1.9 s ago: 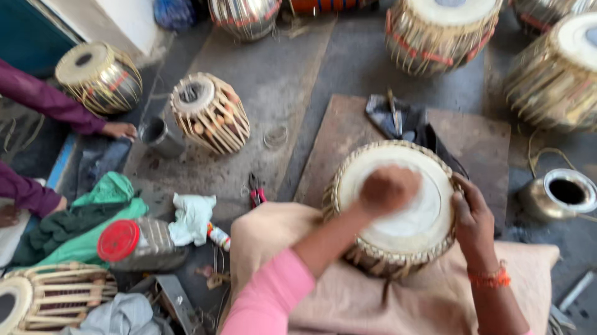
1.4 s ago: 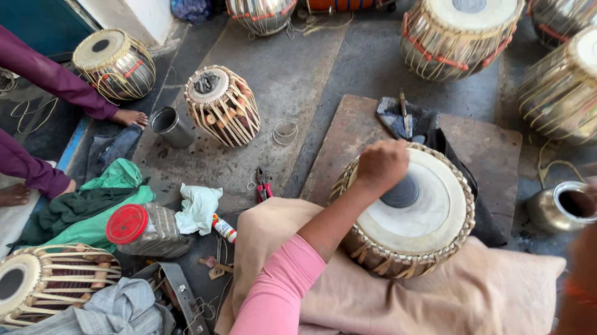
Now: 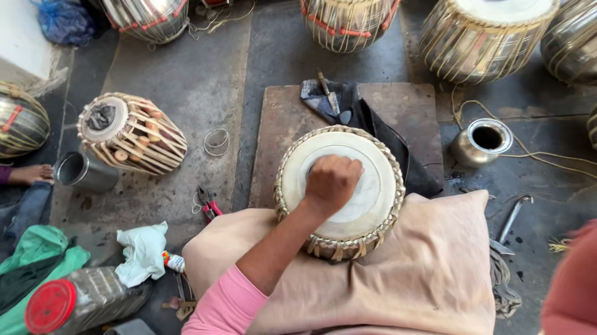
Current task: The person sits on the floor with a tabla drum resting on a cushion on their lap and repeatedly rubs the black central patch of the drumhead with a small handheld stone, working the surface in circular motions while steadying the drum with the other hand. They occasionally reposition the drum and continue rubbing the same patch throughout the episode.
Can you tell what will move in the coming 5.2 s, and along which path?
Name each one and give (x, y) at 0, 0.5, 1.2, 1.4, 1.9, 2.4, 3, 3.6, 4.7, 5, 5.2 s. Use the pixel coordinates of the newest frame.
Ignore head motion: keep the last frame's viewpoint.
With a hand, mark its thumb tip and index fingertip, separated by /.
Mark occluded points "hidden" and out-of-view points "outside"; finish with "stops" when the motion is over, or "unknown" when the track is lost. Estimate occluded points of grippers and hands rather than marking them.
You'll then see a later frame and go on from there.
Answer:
small rubbing stone: (338, 179) (319, 155) (336, 154) (355, 174) (356, 172) (367, 179) (380, 200) (368, 197) (342, 172) (348, 187) (337, 174)
left hand: (345, 153)/(337, 163) (341, 149)/(336, 157) (343, 131)/(337, 138) (360, 148)/(353, 154) (366, 152)/(359, 159) (387, 175)/(382, 179) (396, 196)/(387, 201) (379, 195)/(372, 199) (368, 173)/(361, 170) (368, 180)/(358, 182) (367, 172)/(354, 168)
right hand: (540, 96)/(567, 58) (383, 163)/(388, 144) (390, 162)/(389, 145) (391, 162)/(389, 145) (393, 160)/(392, 144) (312, 80)/(307, 40) (299, 56)/(301, 18) (303, 53)/(303, 16) (368, 164)/(370, 132) (360, 159)/(363, 130) (360, 158)/(362, 129)

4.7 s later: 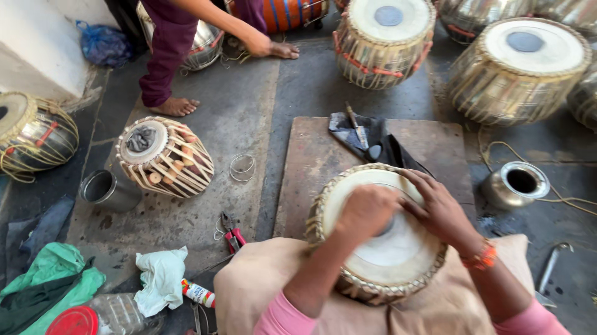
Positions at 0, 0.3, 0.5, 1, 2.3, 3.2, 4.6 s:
small rubbing stone: (375, 208) (382, 224) (372, 210) (382, 226) (354, 182) (381, 205) (383, 180)
left hand: (403, 212)/(395, 207) (404, 219)/(392, 219) (403, 210)/(389, 206) (392, 204)/(385, 207) (385, 175)/(378, 181) (392, 186)/(385, 191) (402, 179)/(395, 177)
right hand: (403, 202)/(404, 170) (395, 196)/(398, 167) (395, 196)/(397, 167) (396, 195)/(398, 168) (399, 180)/(401, 161) (412, 182)/(403, 172) (421, 194)/(414, 179)

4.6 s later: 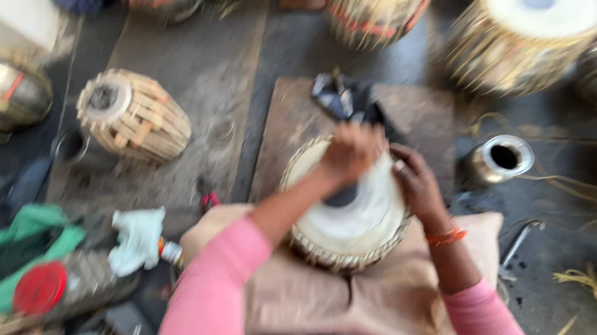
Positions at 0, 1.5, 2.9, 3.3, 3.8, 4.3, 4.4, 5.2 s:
small rubbing stone: (359, 150) (347, 147) (348, 160) (341, 185) (342, 187) (354, 141) (343, 180) (331, 213)
left hand: (379, 149)/(372, 147) (375, 150)/(374, 145) (335, 144)/(340, 132) (335, 142)/(342, 135) (336, 138)/(341, 133) (335, 139)/(342, 134) (334, 138)/(342, 134) (330, 137)/(336, 134)
right hand: (396, 166)/(391, 149) (395, 160)/(387, 146) (323, 171)/(330, 164) (320, 188)/(335, 181) (327, 186)/(340, 181) (339, 165)/(345, 161) (333, 180)/(338, 174) (327, 199)/(332, 193)

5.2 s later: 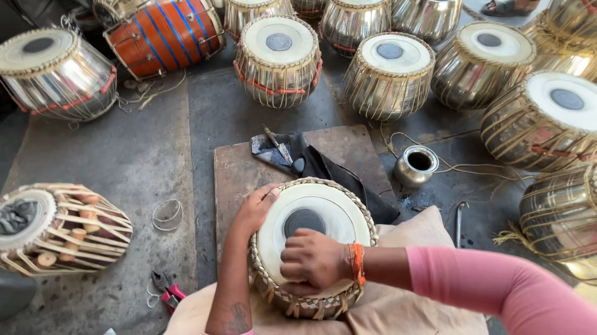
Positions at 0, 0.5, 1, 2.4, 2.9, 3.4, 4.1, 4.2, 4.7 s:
small rubbing stone: (300, 261) (300, 202) (300, 217) hidden (303, 225) (302, 209) (277, 216) (276, 210) (310, 229)
left hand: (276, 191)/(280, 187) (276, 191)/(281, 187) (276, 192)/(280, 187) (343, 225)/(321, 198) (263, 201)/(264, 190) (261, 200)/(262, 188) (289, 202)/(289, 198) (294, 201)/(296, 200) (324, 212)/(310, 208)
right hand: (292, 249)/(295, 241) (285, 222)/(290, 215) (285, 228)/(291, 220) (286, 229)/(295, 221) (287, 223)/(295, 216) (279, 230)/(286, 219) (316, 197)/(317, 174) (323, 200)/(323, 177) (330, 197)/(324, 182)

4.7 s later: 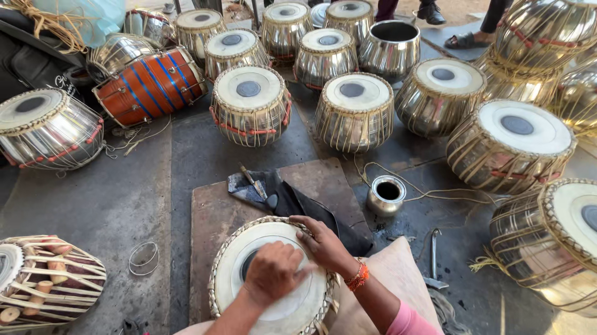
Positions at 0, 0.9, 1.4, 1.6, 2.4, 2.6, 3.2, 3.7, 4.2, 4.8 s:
small rubbing stone: (278, 267) (240, 236) (271, 263) (240, 237) (245, 236) (272, 261) (269, 259) (285, 255) (255, 228) (265, 262)
left hand: (292, 249)/(279, 246) (264, 228)/(260, 232) (282, 243)/(277, 243) (270, 232)/(266, 234) (270, 228)/(267, 231) (277, 235)/(270, 238) (281, 234)/(275, 231) (287, 229)/(284, 229) (282, 226)/(275, 220) (271, 236)/(266, 245)
right hand: (297, 234)/(292, 218) (299, 231)/(293, 217) (300, 230)/(294, 217) (301, 231)/(295, 218) (303, 231)/(296, 220) stops

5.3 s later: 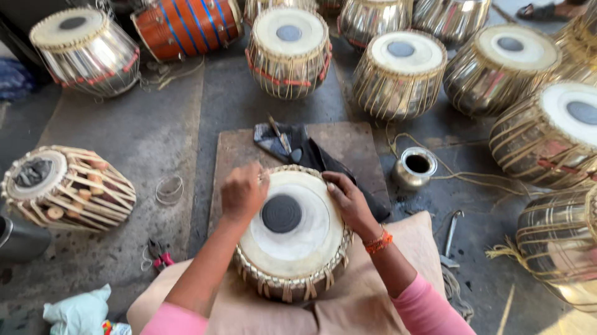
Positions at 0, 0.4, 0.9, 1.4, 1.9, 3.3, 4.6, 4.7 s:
small rubbing stone: (247, 190) (256, 198) (293, 238) (262, 200) (270, 207) (303, 229) (268, 189) hidden
left hand: (275, 191)/(271, 190) (290, 196)/(283, 198) (289, 201)/(285, 206) (283, 186)/(278, 189) (297, 201)/(294, 197) (286, 191)/(282, 193) (302, 179)/(296, 173) (307, 185)/(300, 162)
right hand: (329, 186)/(323, 176) (329, 187)/(323, 177) (328, 187)/(323, 177) (329, 187)/(324, 177) (332, 189)/(326, 179) (333, 192)/(328, 183) (310, 232)/(310, 198) (298, 233)/(302, 202)

